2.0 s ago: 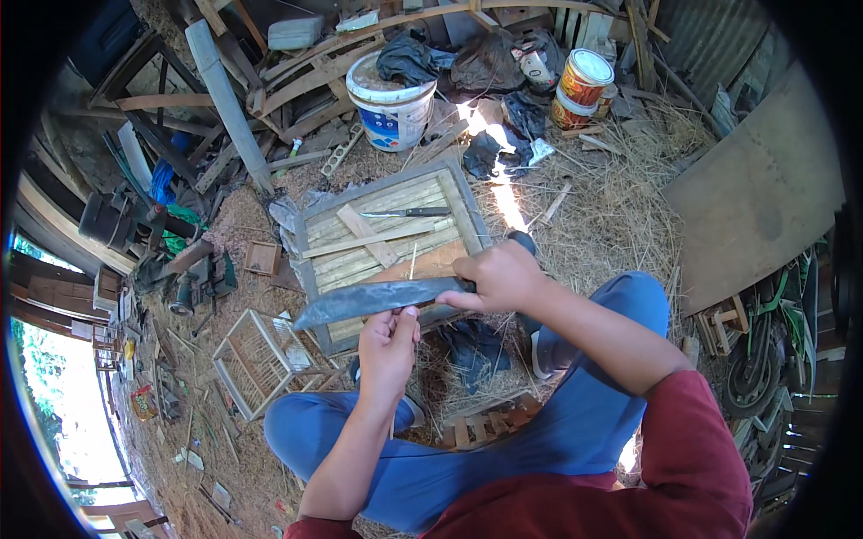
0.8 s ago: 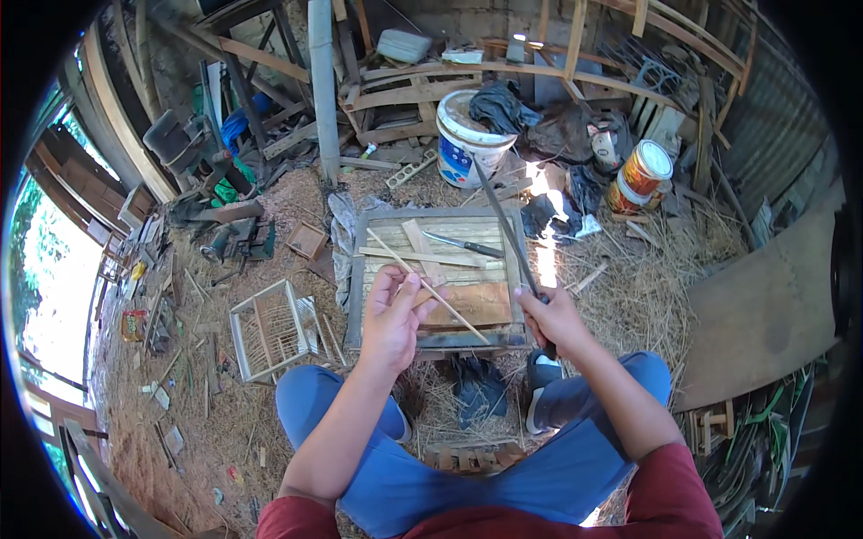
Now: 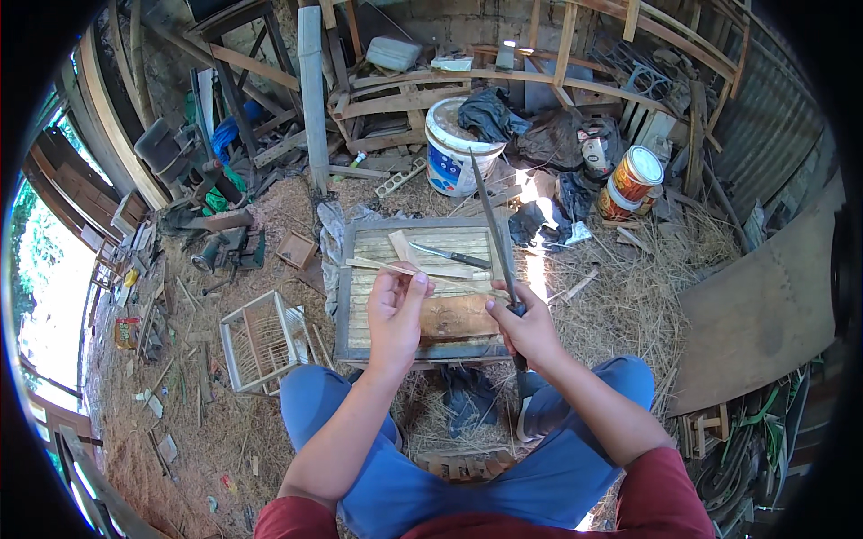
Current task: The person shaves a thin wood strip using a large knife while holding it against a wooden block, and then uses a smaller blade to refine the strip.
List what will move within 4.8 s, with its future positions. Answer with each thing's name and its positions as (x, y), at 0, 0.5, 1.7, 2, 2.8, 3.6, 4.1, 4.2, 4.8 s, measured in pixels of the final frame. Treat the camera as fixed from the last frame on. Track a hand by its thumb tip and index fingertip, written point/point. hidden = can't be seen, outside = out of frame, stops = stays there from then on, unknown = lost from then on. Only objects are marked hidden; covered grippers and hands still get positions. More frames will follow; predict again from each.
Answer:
large dark machete knife: (496, 243) (504, 238) (536, 234) (520, 240) (458, 293) (430, 331) (427, 335) (430, 332) (420, 339)
thin pale wood stick: (411, 274) (434, 279) (447, 278) (453, 305) (458, 314) (462, 317) (457, 321) (459, 319) (461, 312)
left hand: (422, 275)/(417, 269) (422, 281)/(418, 272) (382, 278)/(388, 280) (405, 296)/(407, 304) (437, 352)/(441, 357) (441, 354)/(445, 360) (445, 353)/(450, 360) stops
right hand: (489, 302)/(490, 290) (496, 300)/(499, 308) (515, 296)/(522, 297) (513, 306)/(522, 303) (492, 327)/(512, 329) (471, 354)/(494, 355) (469, 358)/(485, 355) (471, 354)/(482, 353) (469, 353)/(494, 353)

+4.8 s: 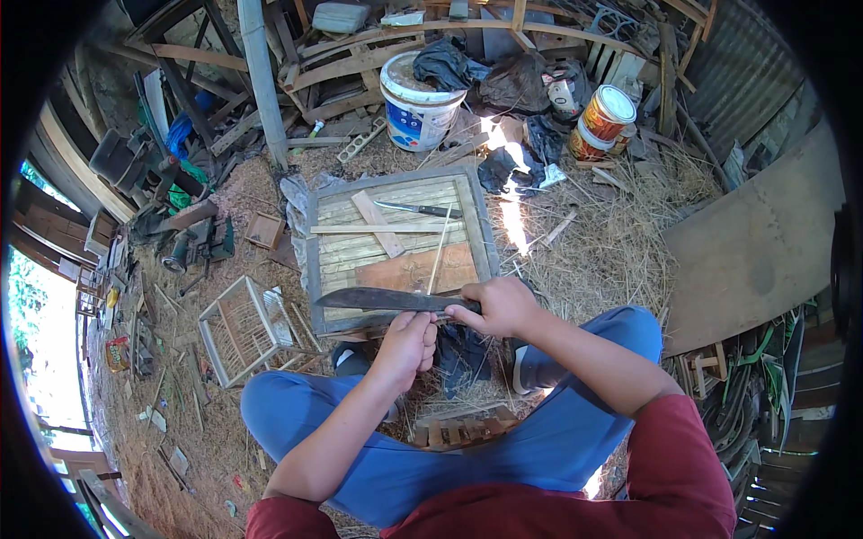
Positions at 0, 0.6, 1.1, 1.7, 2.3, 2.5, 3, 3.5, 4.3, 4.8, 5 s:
large dark machete knife: (396, 300) (393, 297) (398, 281) (406, 295) (401, 297) (427, 249) (440, 228) (490, 175) (389, 303) (405, 261) (423, 231)
right hand: (451, 309)/(477, 306) (453, 295)/(479, 290) (457, 296)/(484, 289) (462, 298)/(491, 291) (456, 298)/(486, 290) (472, 273)/(501, 273) (483, 256)/(508, 264) (514, 211)/(522, 242) (452, 313)/(486, 301) (458, 285)/(489, 277) (461, 272)/(493, 270)

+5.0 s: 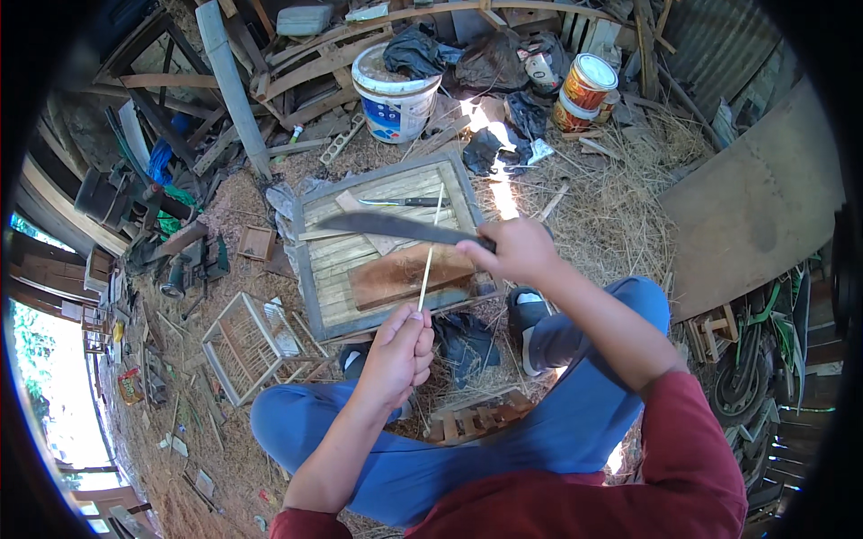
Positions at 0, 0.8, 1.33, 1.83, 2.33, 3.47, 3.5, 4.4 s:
large dark machete knife: (407, 229) (392, 267) (415, 216) (400, 267) (409, 254) (412, 256) (414, 253) (479, 171)
thin pale wood stick: (425, 250) (419, 249) (431, 262) (425, 259) (431, 269) (428, 272) (426, 271) (419, 288)
right hand: (451, 267)/(484, 261) (448, 284)/(481, 270) (463, 252)/(492, 247) (458, 264)/(487, 254) (467, 257)/(498, 250) (471, 260)/(498, 259) (470, 261)/(497, 257) (504, 210)/(525, 227)

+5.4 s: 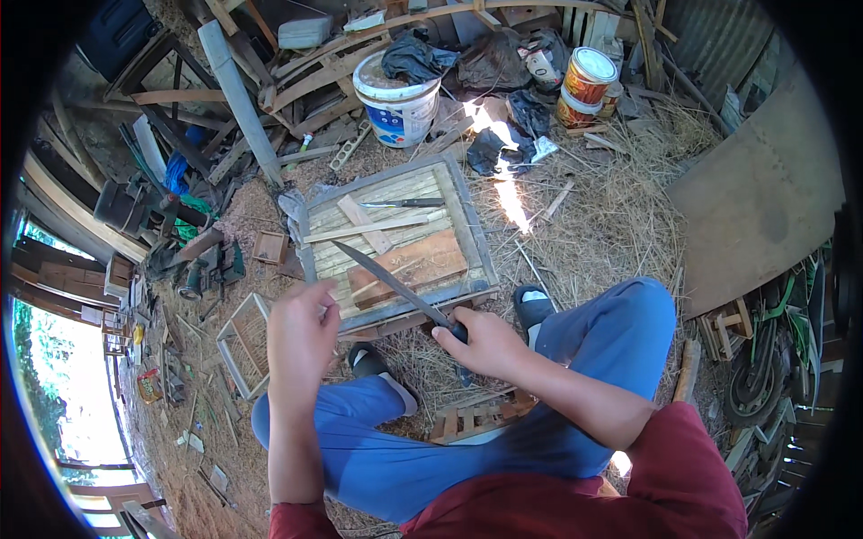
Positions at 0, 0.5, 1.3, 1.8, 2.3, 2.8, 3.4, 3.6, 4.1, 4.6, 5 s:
large dark machete knife: (399, 287) (405, 262) (385, 259) (400, 260) (402, 258) (436, 268) (435, 260) (435, 259) (435, 256) (395, 261) (389, 261)
thin pale wood stick: (371, 284) (362, 255) (360, 262) (362, 258) (359, 262) (368, 260) (367, 250) (369, 247) (375, 247) (385, 260) (372, 268)
left hand: (332, 310)/(335, 289) (334, 250)/(322, 233) (334, 265)/(331, 255) (335, 259)/(333, 256) (337, 258)/(336, 257) (350, 257)/(347, 257) (339, 240)/(340, 242) (340, 236)/(341, 239) (349, 236)/(348, 235) (365, 253)/(366, 249) (351, 272)/(353, 266)
right hand: (436, 333)/(456, 332) (447, 312)/(456, 318) (422, 299)/(435, 312) (433, 292)/(441, 306) (445, 294)/(450, 303) (459, 304)/(466, 316) (462, 292)/(471, 305) (463, 289)/(470, 315) (459, 288)/(466, 313) (433, 303)/(433, 310) (430, 306)/(440, 321)

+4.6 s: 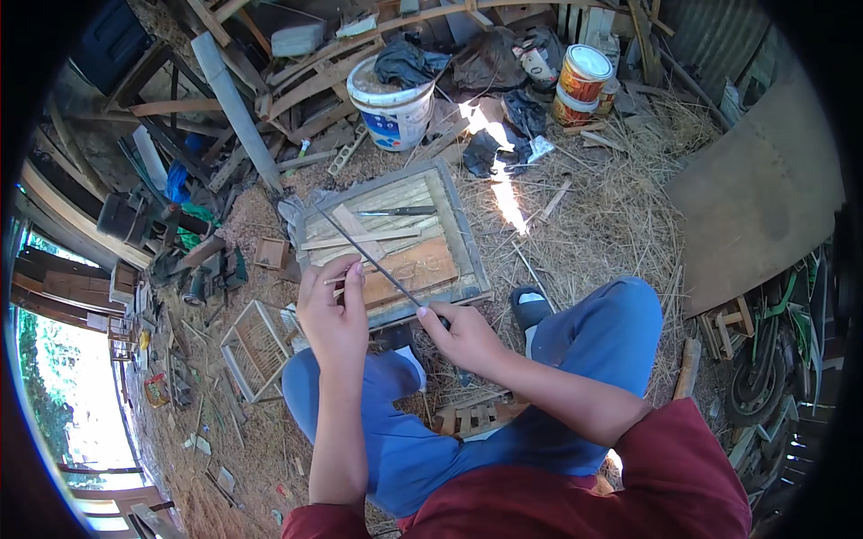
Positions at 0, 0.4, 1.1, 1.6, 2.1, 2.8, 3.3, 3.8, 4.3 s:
large dark machete knife: (383, 271) (378, 270) (385, 275) (401, 271) (398, 279) (431, 279) (369, 284) (406, 274) (401, 287)
thin pale wood stick: (371, 272) (358, 280) (356, 288) (355, 284) (352, 284) (350, 281) stops
left hand: (351, 267)/(353, 263) (339, 285)/(341, 279) (341, 295)/(340, 288) (333, 287)/(336, 283) (328, 283)/(330, 278) (329, 282)/(331, 275) (333, 275)/(335, 269) (325, 270)/(329, 267) (327, 270)/(330, 267)
right hand: (420, 312)/(422, 318) (418, 314)/(429, 328) (429, 313)/(439, 324) (436, 310)/(446, 324) (447, 315)/(456, 328) (460, 313)/(469, 326) (428, 323)/(438, 333) (442, 310)/(452, 323) (440, 322)/(455, 332)

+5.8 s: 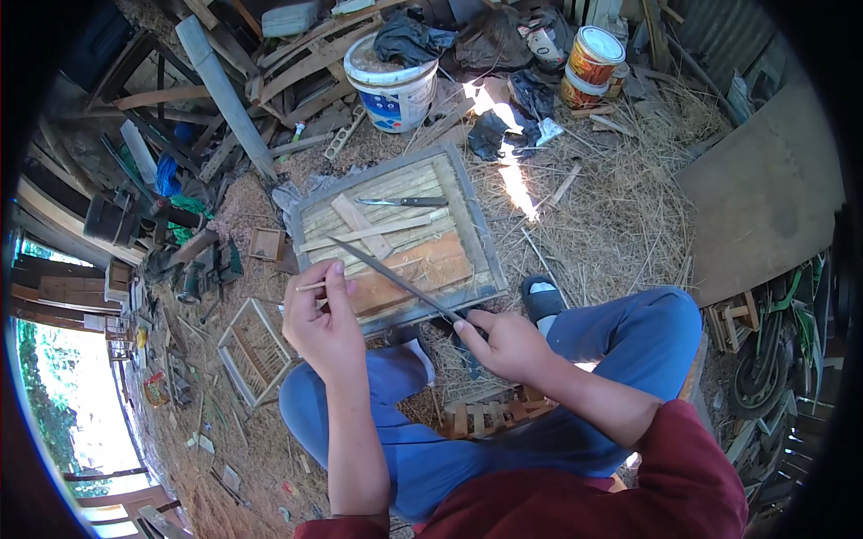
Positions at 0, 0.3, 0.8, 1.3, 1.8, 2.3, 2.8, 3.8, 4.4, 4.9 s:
large dark machete knife: (402, 283) (417, 277) (435, 271) (442, 272) (405, 275) (423, 272) (414, 275) (437, 217) (416, 201) (362, 242)
thin pale wood stick: (359, 275) (361, 276) (359, 278) (353, 277) (353, 282) (356, 280) (359, 280) (376, 282) (359, 269) (353, 277)
left hand: (335, 265)/(333, 262) (336, 264)/(337, 262) (331, 268)/(330, 265) (323, 269)/(323, 267) (324, 273)/(326, 267) (330, 274)/(332, 267) (334, 272)/(331, 266) (349, 274)/(340, 265) (300, 276)/(297, 261) (335, 283)/(328, 275)
right hand: (464, 322)/(475, 332) (476, 312)/(486, 324) (477, 309)/(486, 320) (474, 307)/(482, 318) (454, 311)/(467, 324) (466, 316)/(476, 322) (471, 313)/(480, 324) (447, 277)/(456, 265) (423, 273)/(429, 275) (424, 310)/(428, 315)

